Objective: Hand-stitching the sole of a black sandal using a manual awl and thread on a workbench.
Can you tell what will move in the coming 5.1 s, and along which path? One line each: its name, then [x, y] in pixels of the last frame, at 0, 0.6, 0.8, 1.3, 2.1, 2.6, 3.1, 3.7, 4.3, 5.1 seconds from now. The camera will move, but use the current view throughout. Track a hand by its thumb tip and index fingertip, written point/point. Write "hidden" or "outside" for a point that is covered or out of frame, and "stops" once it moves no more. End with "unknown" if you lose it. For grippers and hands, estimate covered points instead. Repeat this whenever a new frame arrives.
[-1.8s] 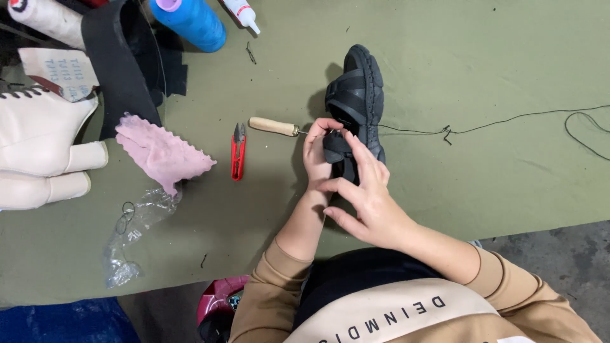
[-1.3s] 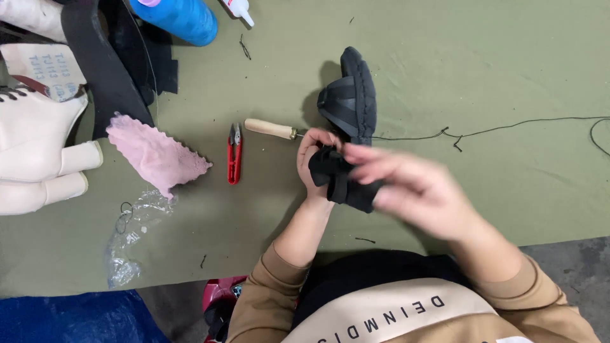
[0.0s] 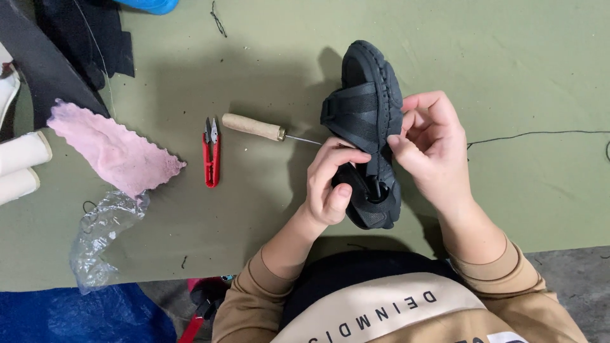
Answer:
black sandal: [370, 133] [365, 133] [370, 134] [411, 132] [400, 139] [364, 142] [336, 160] [335, 134] [332, 136] [327, 127]
wooden-handled awl: [269, 131] [269, 131] [269, 131] [269, 131] [282, 119] [325, 179] [236, 173] [352, 200] [288, 176] [311, 165]
long black thread: [515, 136] [515, 136] [515, 136] [515, 136] [515, 136] [515, 136] [515, 136] [527, 139] [465, 127] [465, 127]
left hand: [348, 188]/[366, 158] [344, 188]/[362, 158] [347, 194]/[371, 159] [328, 165]/[340, 151] [283, 137]/[279, 121] [350, 182]/[330, 181] [296, 186]/[267, 174] [341, 188]/[359, 181] [286, 192]/[292, 168] [322, 177]/[302, 162]
right hand: [392, 137]/[401, 107] [387, 144]/[397, 109] [391, 143]/[403, 110] [445, 136]/[428, 136] [434, 153]/[425, 160] [397, 167]/[401, 142] [383, 176]/[374, 144] [551, 149]/[549, 134] [344, 199]/[363, 174] [346, 187]/[359, 173]

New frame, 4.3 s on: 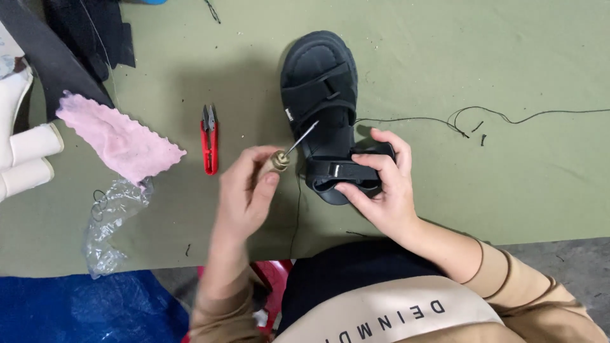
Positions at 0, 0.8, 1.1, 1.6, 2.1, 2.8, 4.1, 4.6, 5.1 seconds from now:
wooden-handled awl: [281, 160] [310, 146] [308, 146] [297, 149] [298, 156] stops
left hand: [275, 174]/[283, 151] [316, 161]/[297, 148] [319, 159]/[296, 148] [298, 163]/[288, 147] [293, 170]/[289, 151] [288, 166]/[286, 143] [289, 172]/[289, 144] stops
right hand: [337, 183]/[356, 156] [340, 171]/[353, 156] [340, 168]/[354, 155] [336, 166]/[351, 149] [339, 167]/[342, 144] stops

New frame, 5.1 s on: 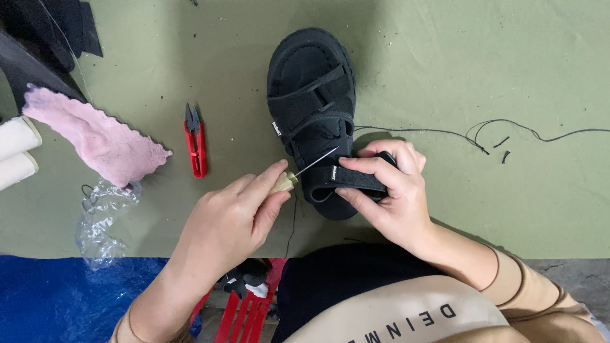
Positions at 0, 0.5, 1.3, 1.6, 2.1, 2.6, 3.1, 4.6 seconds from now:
black sandal: [317, 123] [316, 123] [316, 124] [316, 124] [318, 126] [323, 126] [321, 126] [332, 120]
wooden-handled awl: [291, 178] [291, 182] [292, 183] [291, 183] [292, 178] [300, 174] [294, 173] [318, 159]
left hand: [283, 197]/[284, 163] [285, 199]/[284, 167] [286, 200]/[285, 167] [285, 200]/[283, 168] [282, 195]/[285, 168] [290, 189]/[293, 161] [285, 188]/[281, 166] [315, 172]/[298, 166]
right hand: [338, 187]/[344, 164] [338, 186]/[343, 165] [338, 187]/[344, 166] [338, 188]/[342, 165] [341, 187]/[345, 167] [343, 187]/[349, 167] [343, 187]/[347, 166] [362, 180]/[358, 157]

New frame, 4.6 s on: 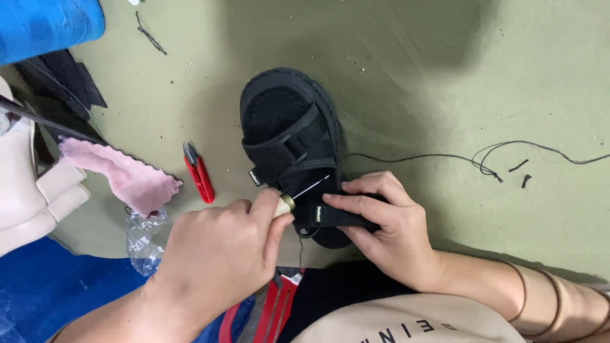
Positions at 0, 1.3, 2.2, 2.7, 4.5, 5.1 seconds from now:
black sandal: [300, 157] [300, 155] [265, 217] [254, 227] [316, 202] [313, 207]
wooden-handled awl: [287, 202] [291, 191] [250, 224] [249, 227] [289, 221] [287, 227]
long black thread: [505, 143] [505, 143] [505, 143] [505, 143] [590, 145] [480, 186]
left hand: [282, 218]/[266, 211] [286, 202]/[270, 199] [249, 236]/[243, 231] [247, 239]/[251, 219] [283, 226]/[281, 215] [279, 235]/[280, 222]
right hand: [338, 218]/[329, 197] [332, 218]/[327, 193] [289, 297]/[284, 291] [298, 323]/[294, 292] outside [347, 232]/[350, 210]

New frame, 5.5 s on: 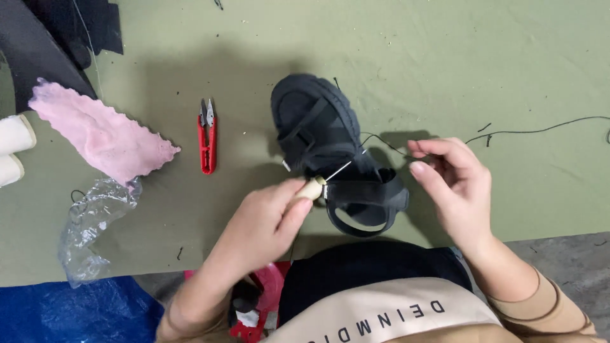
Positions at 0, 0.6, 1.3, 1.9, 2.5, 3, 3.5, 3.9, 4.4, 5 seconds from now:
black sandal: [335, 155] [329, 146] [327, 146] [361, 150] [343, 146] [340, 147] [341, 146] [340, 147] [339, 145] [350, 132]
wooden-handled awl: [317, 185] [327, 167] [333, 162] [351, 180] [332, 176] [330, 179] [332, 178] [331, 178] [330, 175] [348, 167]
long black thread: [477, 138] [455, 168] [451, 162] [496, 94] [421, 119] [418, 110] [409, 131] [394, 138] [403, 141] [485, 125]
left hand: [310, 200]/[314, 189] [320, 184]/[306, 200] [326, 176]/[313, 187] [340, 201]/[336, 183] [320, 197]/[316, 181] [319, 197]/[313, 185] [320, 196]/[314, 185] [319, 197]/[315, 185] [318, 194]/[314, 183] [337, 191]/[326, 185]
right hand: [407, 169]/[413, 147] [353, 212]/[367, 174] [353, 204]/[368, 161] [500, 114]/[474, 104] [424, 132]/[413, 139] [410, 123]/[401, 122] [411, 144]/[419, 130] [397, 153]/[398, 139] [404, 154]/[400, 140] [419, 142]/[395, 128]

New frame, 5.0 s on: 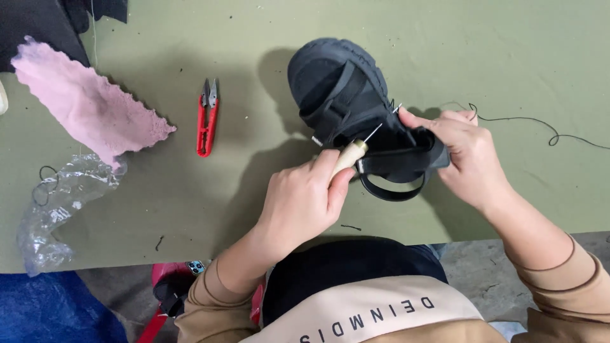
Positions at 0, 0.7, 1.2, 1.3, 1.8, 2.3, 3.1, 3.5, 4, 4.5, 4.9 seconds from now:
black sandal: [360, 116] [374, 100] [359, 113] [357, 114] [338, 121] [332, 128] [332, 135] [327, 146] [323, 156] stops
wooden-handled awl: [356, 150] [373, 122] [348, 142] [346, 143] [336, 151] [333, 160] [329, 166] [327, 175] [321, 180] stops
long black thread: [481, 118] [497, 122] [512, 117] [510, 117] [467, 95] [465, 119] [462, 114] [450, 105] [445, 106] [446, 114] [440, 121]
left hand: [345, 172]/[333, 167] [375, 132]/[350, 134] [344, 155]/[332, 151] [341, 158]/[331, 152] [332, 169]/[325, 158] [328, 164]/[337, 183] [331, 178]/[325, 195] [325, 185]/[330, 201] [321, 192]/[319, 201] [323, 191]/[317, 203] [322, 191]/[313, 205]
right hand: [423, 131]/[402, 116] [423, 129]/[410, 127] [407, 162]/[392, 119] [388, 167]/[390, 120] [366, 146]/[381, 123] [357, 142]/[378, 120] [356, 142]/[375, 122] [365, 150]/[370, 130] [359, 146]/[362, 140] [367, 139]/[362, 129] [363, 143]/[353, 138]

